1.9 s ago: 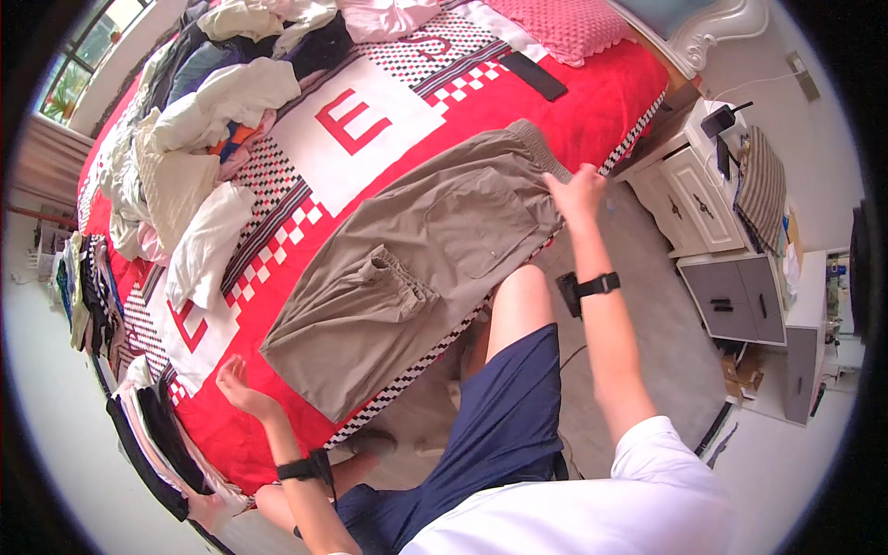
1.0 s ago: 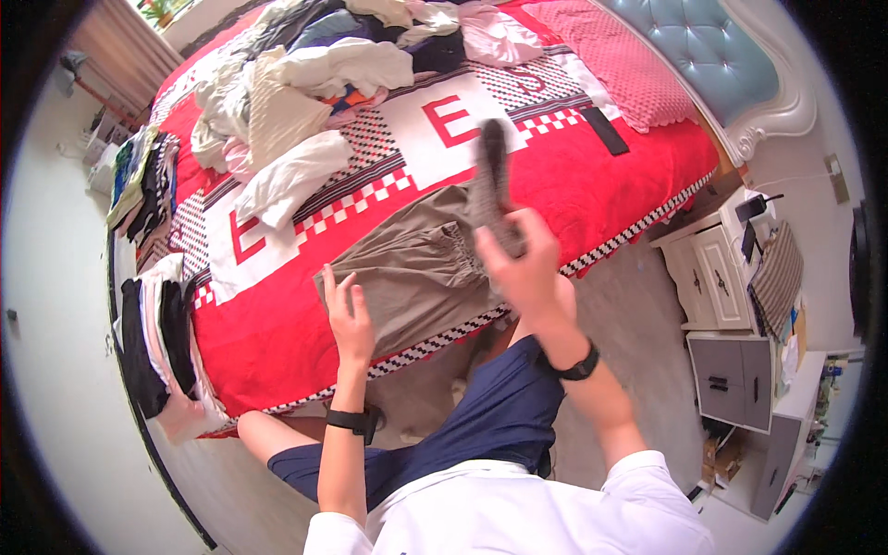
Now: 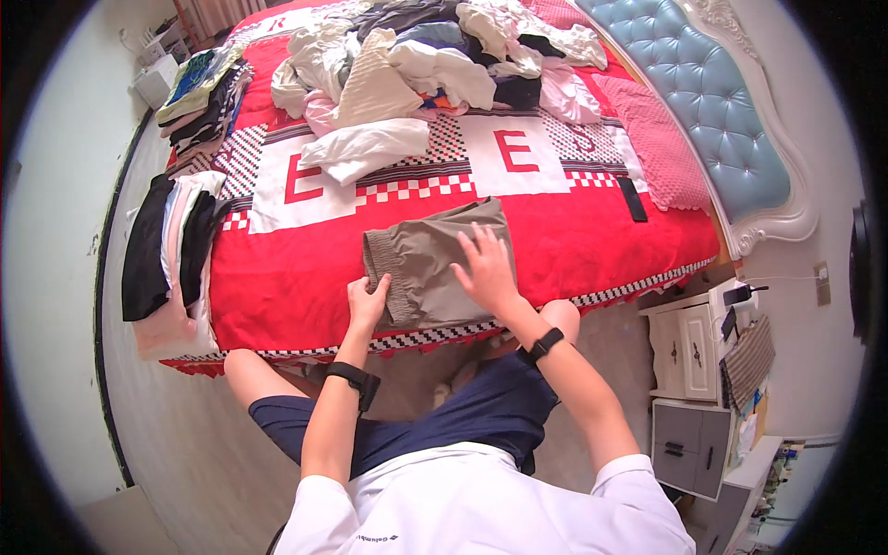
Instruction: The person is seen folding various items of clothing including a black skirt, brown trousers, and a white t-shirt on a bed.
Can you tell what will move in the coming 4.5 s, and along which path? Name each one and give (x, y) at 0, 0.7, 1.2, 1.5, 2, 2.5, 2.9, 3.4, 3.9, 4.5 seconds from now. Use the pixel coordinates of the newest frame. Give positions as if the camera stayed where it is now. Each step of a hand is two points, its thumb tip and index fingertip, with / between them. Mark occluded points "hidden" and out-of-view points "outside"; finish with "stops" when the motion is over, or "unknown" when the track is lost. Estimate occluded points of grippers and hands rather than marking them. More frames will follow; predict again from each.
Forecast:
brown trousers: (437, 266) (438, 271) (443, 269) (436, 285) (398, 209) (396, 309) (363, 310) (118, 202) (161, 254) (159, 254)
left hand: (389, 279)/(376, 292) (390, 284)/(364, 291) (406, 301)/(399, 302) (367, 281)/(375, 281) (324, 246)/(335, 247) (339, 332)/(347, 332) (283, 316)/(296, 309) (104, 279)/(97, 274) (151, 294)/(167, 290) (137, 295)/(148, 301)
right hand: (458, 265)/(467, 232) (466, 227)/(474, 203) (497, 280)/(497, 280) (502, 261)/(492, 268) (485, 214)/(483, 208) (457, 310)/(453, 308) (450, 277)/(444, 282) (174, 103)/(192, 85) (182, 182)/(198, 185) (196, 176)/(205, 164)

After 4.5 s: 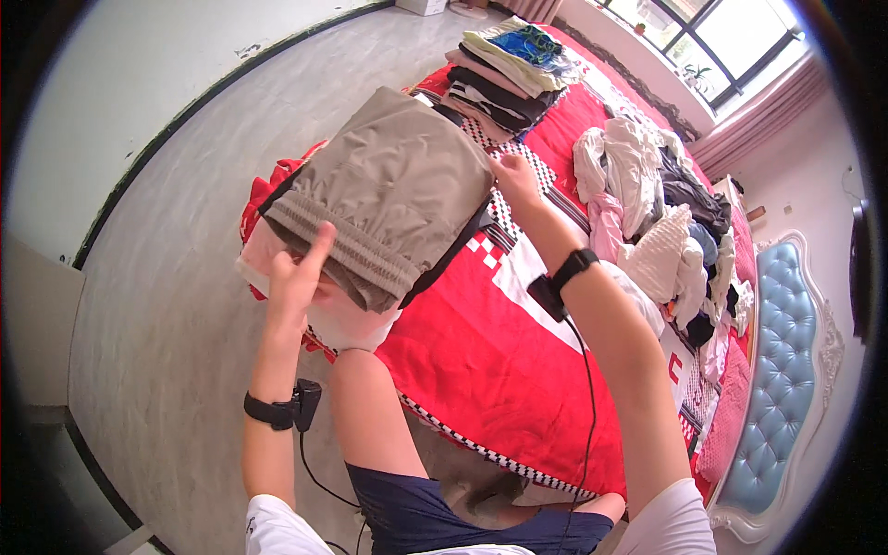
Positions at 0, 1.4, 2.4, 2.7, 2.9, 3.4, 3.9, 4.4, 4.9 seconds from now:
white Jeep t-shirt: (638, 298) (638, 298) (638, 298) (638, 298) (638, 298) (638, 298) (638, 298) (638, 298) (603, 313)
right hand: (486, 161)/(496, 157) (570, 369)/(592, 354) (572, 370)/(592, 355) (569, 372)/(590, 357) (571, 373)/(592, 357) (573, 373)/(593, 357) (575, 372)/(594, 356) (602, 352)/(612, 336) (601, 343)/(600, 337)

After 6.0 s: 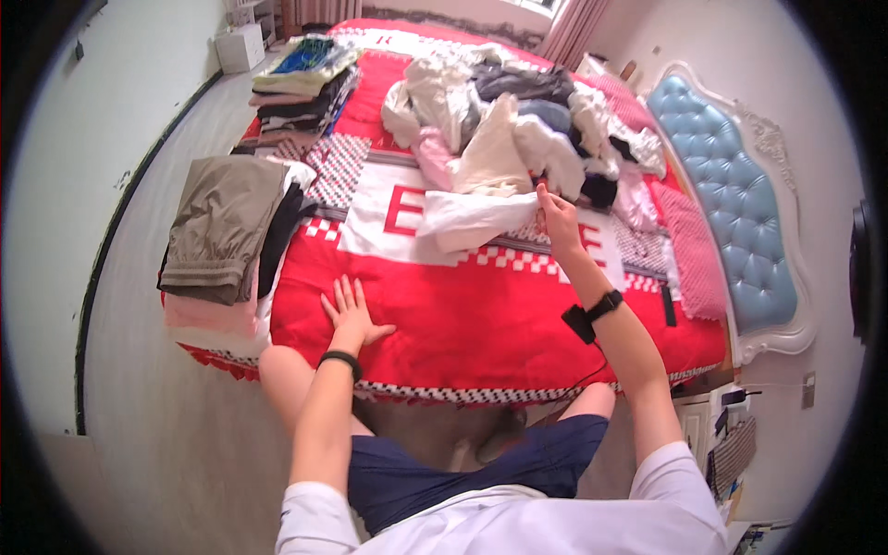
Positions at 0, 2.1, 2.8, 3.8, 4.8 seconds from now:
white Jeep t-shirt: (479, 218) (600, 448) (687, 465) (500, 264) (517, 285)
left hand: (394, 335)/(355, 284) (424, 299)/(415, 289) (335, 299)/(337, 273) (469, 138)/(447, 125) (413, 346)/(427, 330)
right hand: (539, 189)/(533, 209) (657, 550)/(659, 529) (795, 484)/(802, 457) (650, 237)/(643, 242) (487, 383)/(471, 371)

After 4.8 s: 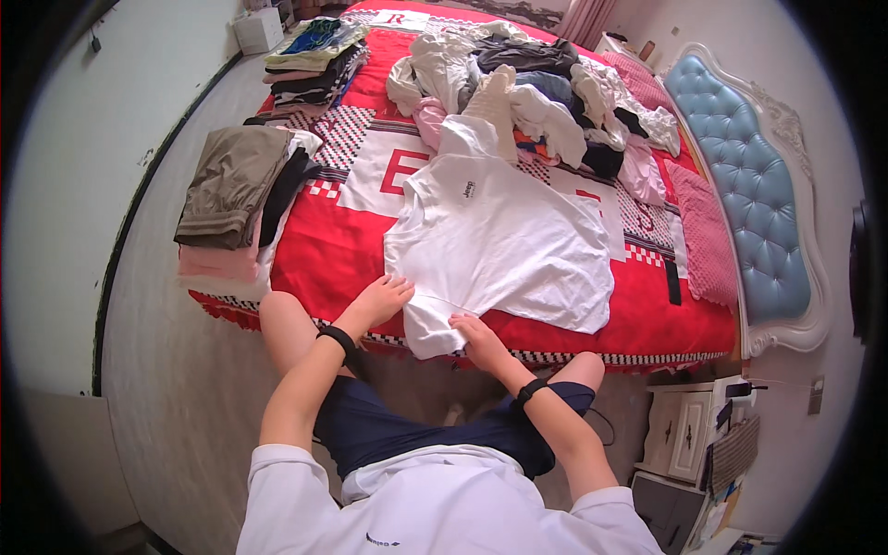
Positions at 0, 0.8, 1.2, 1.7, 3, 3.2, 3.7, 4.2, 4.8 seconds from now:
white Jeep t-shirt: (499, 243) (492, 252) (495, 250) (495, 250) (494, 248) (499, 254) (498, 263) stops
left hand: (399, 300)/(413, 285) (407, 300)/(403, 297) (406, 304)/(391, 298) (401, 315)/(392, 317) (406, 314)/(381, 303) (399, 314)/(366, 301) (388, 318)/(379, 317) (389, 322)/(380, 322) (388, 261)/(372, 253)
right hand: (470, 340)/(453, 326) (490, 289)/(486, 299) (472, 326)/(485, 321) (488, 315)/(488, 315) (561, 317)/(561, 321) (586, 319)/(585, 322) (613, 316)/(612, 318) (611, 324)/(608, 332) (588, 278)/(594, 278)

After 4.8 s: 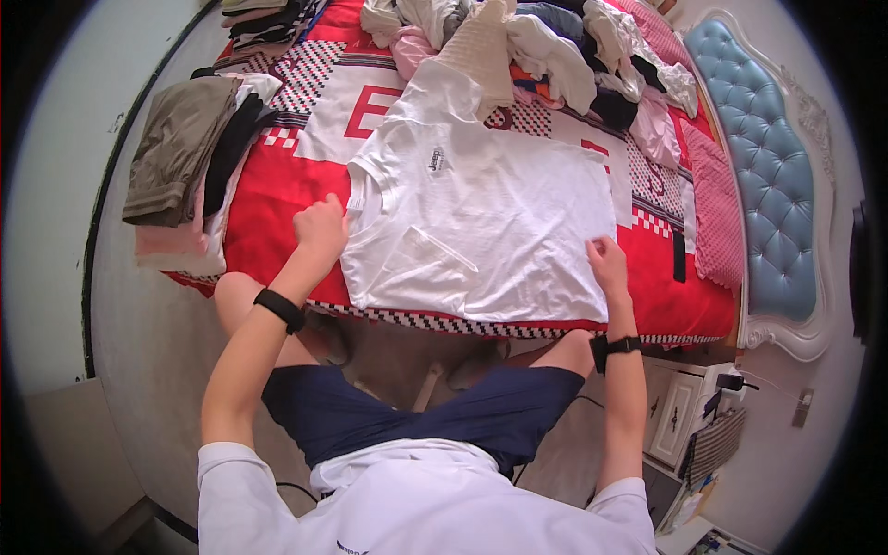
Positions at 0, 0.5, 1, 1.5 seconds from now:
white Jeep t-shirt: (479, 222) (468, 217) (459, 224) (471, 234)
left hand: (348, 220)/(329, 211) (416, 147)/(390, 125) (400, 130)/(388, 121) (370, 145)/(375, 136)
right hand: (585, 244)/(591, 243) (466, 91)/(477, 107) (464, 100)/(468, 96) (462, 179)/(461, 167)

